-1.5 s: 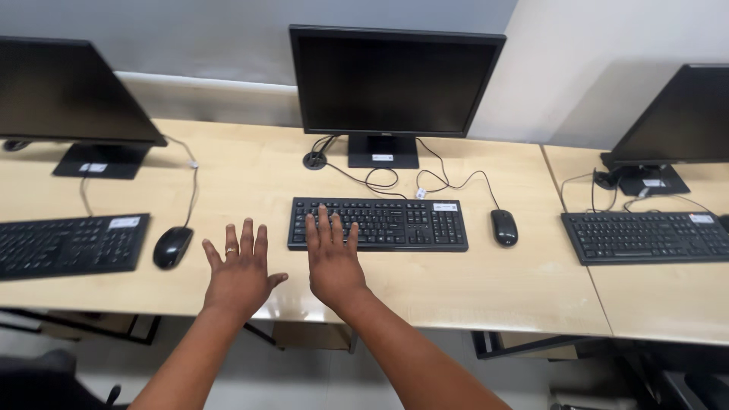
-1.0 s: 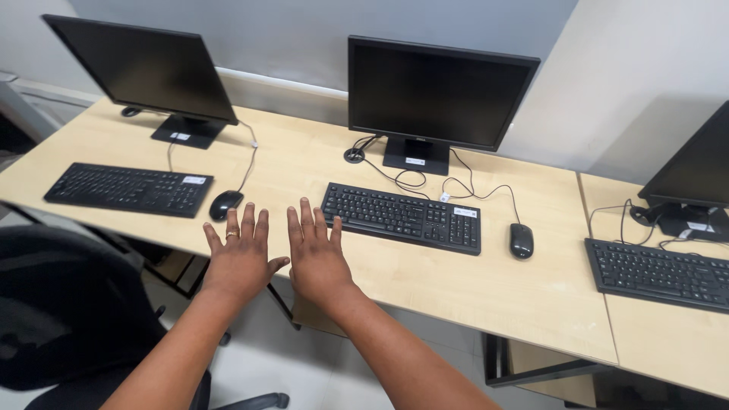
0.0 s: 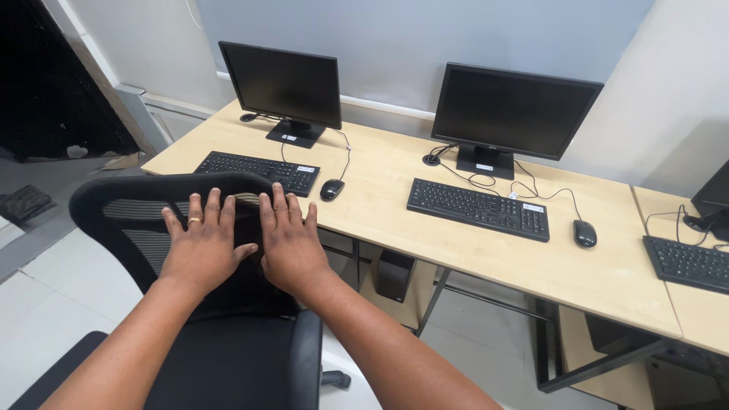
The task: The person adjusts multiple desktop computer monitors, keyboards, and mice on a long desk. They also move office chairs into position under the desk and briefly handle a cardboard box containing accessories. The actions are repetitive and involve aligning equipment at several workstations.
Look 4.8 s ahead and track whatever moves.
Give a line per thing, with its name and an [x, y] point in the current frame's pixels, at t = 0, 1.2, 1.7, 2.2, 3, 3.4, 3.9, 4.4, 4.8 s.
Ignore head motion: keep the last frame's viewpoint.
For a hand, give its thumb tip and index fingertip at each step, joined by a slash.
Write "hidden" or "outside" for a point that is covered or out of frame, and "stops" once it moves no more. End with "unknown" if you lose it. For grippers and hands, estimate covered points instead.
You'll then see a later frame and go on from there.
black mesh office chair with rectangular armrests: [211, 313] [211, 313] [221, 289] [201, 315] [218, 401] outside outside outside outside
left hand: [254, 248]/[227, 196] [190, 221]/[172, 175] [161, 204]/[156, 183] [95, 237]/[94, 218] outside/[27, 325] outside outside outside outside
right hand: [271, 250]/[269, 194] [201, 224]/[197, 176] [217, 237]/[218, 187] [147, 266]/[165, 207] outside/[30, 372] outside outside outside outside

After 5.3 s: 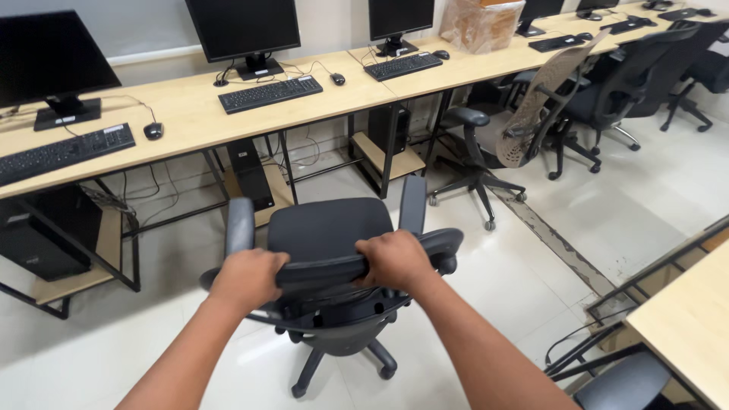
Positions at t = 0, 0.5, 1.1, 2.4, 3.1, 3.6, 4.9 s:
black mesh office chair with rectangular armrests: [333, 279] [359, 248] [350, 208] [357, 202] [361, 195] [355, 193] [389, 179]
left hand: [275, 288]/[279, 268] [345, 232]/[344, 223] [349, 173]/[350, 160] [363, 159]/[367, 143] [363, 145]/[366, 126] [367, 122]/[338, 111] [91, 207]/[44, 195]
right hand: [359, 285]/[371, 260] [412, 222]/[416, 188] [404, 167]/[407, 147] [414, 153]/[416, 138] [417, 139]/[418, 112] [366, 123]/[374, 105] [103, 205]/[93, 167]

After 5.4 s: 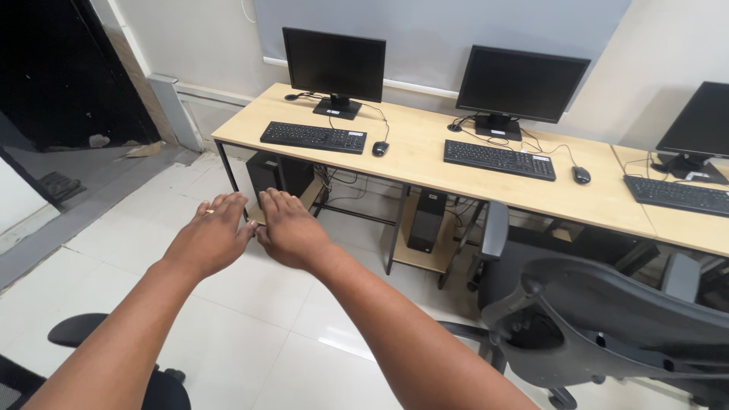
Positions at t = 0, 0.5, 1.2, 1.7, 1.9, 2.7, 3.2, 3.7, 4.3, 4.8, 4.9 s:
black wired mouse: [380, 148] [380, 148] [380, 148] [380, 148] [380, 148] [380, 148] [380, 148] [380, 148] [396, 156] [398, 146] [398, 146]
left hand: [251, 224]/[239, 198] [290, 189]/[279, 167] [310, 157]/[302, 139] [321, 164]/[321, 141] [318, 164]/[320, 139] [305, 162]/[325, 142] [294, 160]/[322, 142] [300, 161]/[323, 140] [335, 175]/[356, 148] [323, 167]/[333, 137] [314, 163]/[324, 134]
right hand: [258, 227]/[266, 193] [297, 191]/[308, 163] [314, 159]/[325, 137] [337, 158]/[347, 139] [337, 157]/[345, 137] [348, 166]/[348, 138] [343, 170]/[351, 143] [342, 169]/[355, 147] [393, 170]/[401, 161] [372, 144]/[382, 135] [359, 141]/[370, 133]

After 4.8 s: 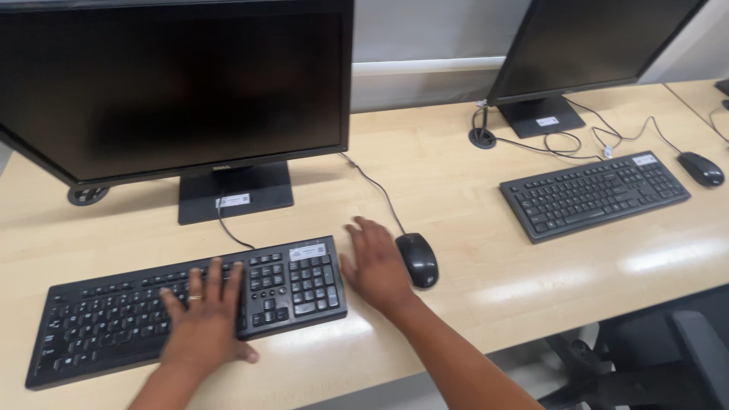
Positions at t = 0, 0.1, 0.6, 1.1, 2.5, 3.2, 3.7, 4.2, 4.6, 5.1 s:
left hand: [255, 364]/[236, 263] [227, 366]/[209, 264] [217, 381]/[216, 268] [228, 378]/[226, 270] [216, 378]/[221, 266] [212, 377]/[234, 267] [259, 366]/[222, 302] [323, 357]/[287, 312] [319, 368]/[277, 324] outside
right hand: [342, 257]/[353, 225] [304, 253]/[317, 219] [275, 233]/[279, 201] [294, 207]/[288, 188] [234, 305]/[253, 260] [244, 322]/[262, 270] [278, 357]/[300, 297] [334, 374]/[361, 303] [352, 401]/[377, 317] outside

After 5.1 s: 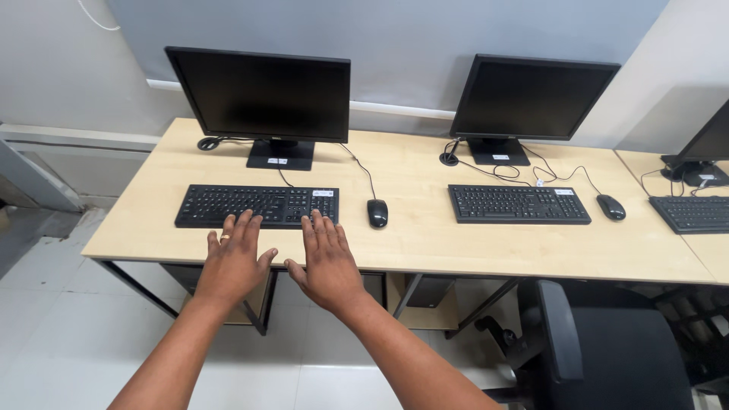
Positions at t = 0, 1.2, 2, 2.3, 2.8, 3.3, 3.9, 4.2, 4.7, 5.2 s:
left hand: [274, 252]/[255, 218] outside/[169, 398] outside outside outside unknown
right hand: [288, 263]/[309, 217] outside outside outside unknown

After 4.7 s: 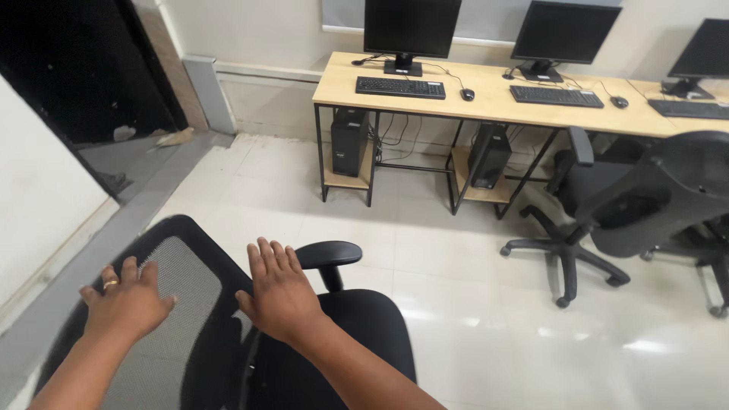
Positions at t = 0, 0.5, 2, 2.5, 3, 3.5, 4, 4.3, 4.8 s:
black mesh office chair with oval armrests: [233, 342] [284, 345] [404, 285] [397, 259] [397, 221] [407, 206] [420, 197] [410, 191] [412, 189]
left hand: [175, 300]/[150, 264] [142, 329]/[148, 286] [358, 320]/[351, 298] [394, 287]/[387, 269] [401, 230]/[397, 215] [414, 202]/[412, 189] [447, 186]/[449, 173] [421, 176]/[417, 163] [424, 176]/[420, 161]
right hand: [239, 294]/[256, 245] [140, 351]/[174, 296] [432, 341]/[424, 339] [462, 284]/[457, 280] [459, 230]/[458, 233] [464, 205]/[464, 207] [491, 186]/[489, 188] [467, 180]/[464, 179] [457, 190]/[466, 173]

